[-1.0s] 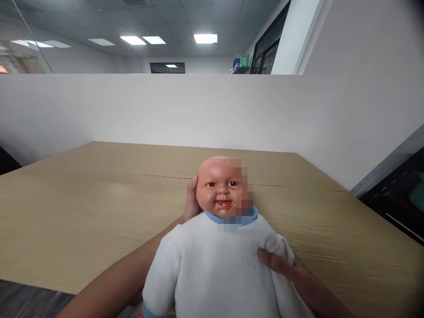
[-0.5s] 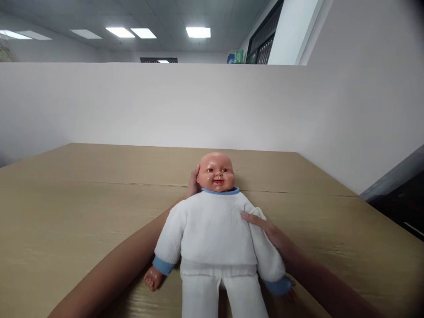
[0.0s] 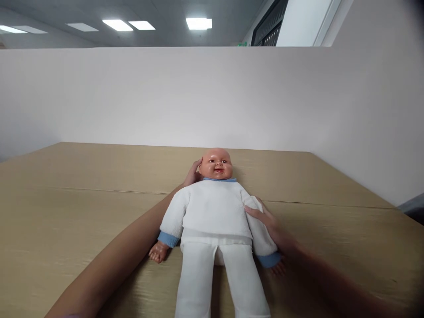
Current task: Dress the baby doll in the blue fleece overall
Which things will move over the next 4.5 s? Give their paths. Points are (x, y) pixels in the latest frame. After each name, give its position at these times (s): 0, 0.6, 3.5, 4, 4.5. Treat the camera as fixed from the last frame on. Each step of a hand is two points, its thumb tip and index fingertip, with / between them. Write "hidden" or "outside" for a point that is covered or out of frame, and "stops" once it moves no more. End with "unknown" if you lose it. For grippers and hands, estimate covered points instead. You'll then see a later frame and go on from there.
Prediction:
baby doll: (217, 225) (215, 220) (213, 203) stops

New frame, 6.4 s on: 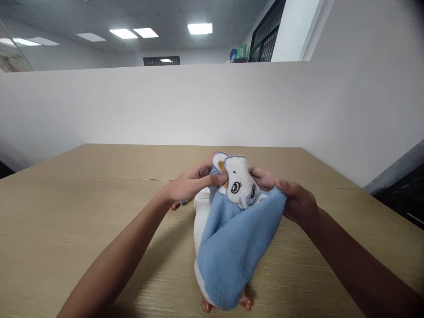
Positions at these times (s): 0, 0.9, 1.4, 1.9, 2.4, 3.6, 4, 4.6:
blue fleece overall: (237, 230) (230, 217) (228, 221) (230, 224) (236, 221) (238, 230) (241, 226) (242, 237)
left hand: (230, 179)/(227, 178) (228, 183)/(233, 175) (237, 191)/(241, 187) (227, 193)/(229, 184) (223, 196)/(221, 190) (215, 231)/(222, 213) (225, 217)/(226, 221) (222, 227)/(225, 225)
right hand: (273, 178)/(240, 177) (248, 180)/(251, 153) (235, 195)/(251, 150) (244, 198)/(246, 189) (248, 202)/(235, 184) (239, 219)/(225, 205) (251, 233)/(230, 205) (251, 241)/(225, 214)

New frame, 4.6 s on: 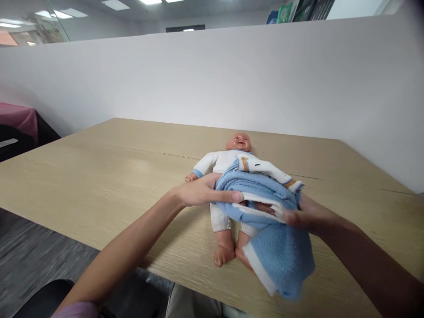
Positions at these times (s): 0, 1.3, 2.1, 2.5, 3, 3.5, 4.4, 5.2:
blue fleece overall: (266, 212) (244, 292) (238, 248) (246, 235) (249, 236) (248, 232) (259, 236) (257, 226)
left hand: (246, 198)/(247, 200) (215, 265)/(217, 247) (209, 224)/(212, 216) (217, 215)/(219, 202) (226, 201)/(224, 183) (262, 209)/(260, 203) (257, 232)/(258, 232) (253, 223)/(263, 222)
right hand: (277, 216)/(246, 191) (239, 265)/(235, 261) (237, 238)/(229, 225) (248, 224)/(245, 212) (263, 205)/(251, 194) (266, 216)/(260, 224) (279, 213)/(260, 215) (289, 243)/(258, 228)

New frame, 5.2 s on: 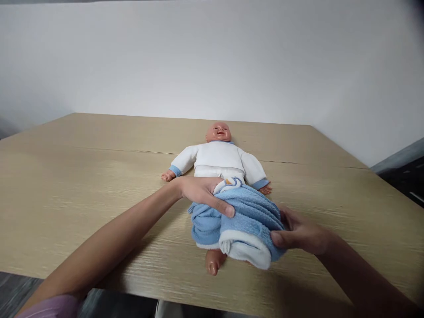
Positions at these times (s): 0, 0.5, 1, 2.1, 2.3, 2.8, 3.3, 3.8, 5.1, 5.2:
blue fleece overall: (238, 221) (237, 215) (240, 228) (237, 247) (236, 244) (235, 231) (231, 222) (224, 209) (216, 201) (216, 202)
left hand: (234, 220)/(245, 214) (237, 216)/(245, 211) (238, 238)/(250, 224) (233, 243)/(238, 219) (239, 241)/(243, 215) (236, 240)/(244, 212) (220, 239)/(228, 213) (199, 187)/(198, 188) (197, 168)/(202, 168) (193, 171)/(200, 171)
right hand: (271, 236)/(241, 222) (266, 235)/(249, 220) (245, 237)/(241, 219) (255, 264)/(252, 247) (256, 258)/(252, 239) (249, 244)/(263, 220) (253, 238)/(249, 217) (248, 182)/(247, 185) (240, 167)/(234, 168) (241, 172)/(234, 171)

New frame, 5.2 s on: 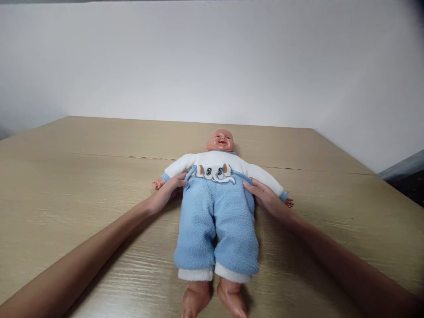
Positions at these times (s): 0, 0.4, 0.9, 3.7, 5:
blue fleece overall: (217, 216) (219, 217) (221, 211) (220, 209) (211, 204)
left hand: (191, 181)/(199, 181) (193, 182)/(196, 180) (201, 169)/(198, 174) (190, 166)/(191, 171) (172, 173)/(175, 167)
right hand: (243, 181)/(235, 180) (247, 180)/(237, 177) (248, 170)/(246, 176) (247, 170)/(242, 174) (190, 160)/(181, 157)

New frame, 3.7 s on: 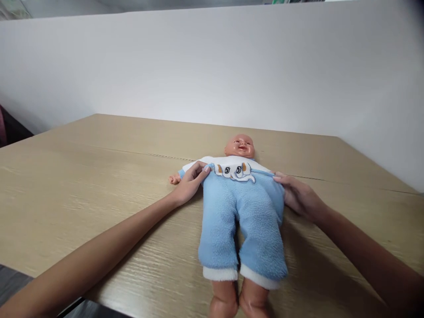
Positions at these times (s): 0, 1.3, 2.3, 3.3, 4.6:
left hand: (212, 167)/(211, 173) (196, 173)/(198, 168) (211, 157)/(204, 161) (228, 158)/(223, 156) (267, 179)/(262, 167)
right hand: (270, 176)/(263, 180) (210, 161)/(202, 158) (219, 159)/(222, 163) unknown

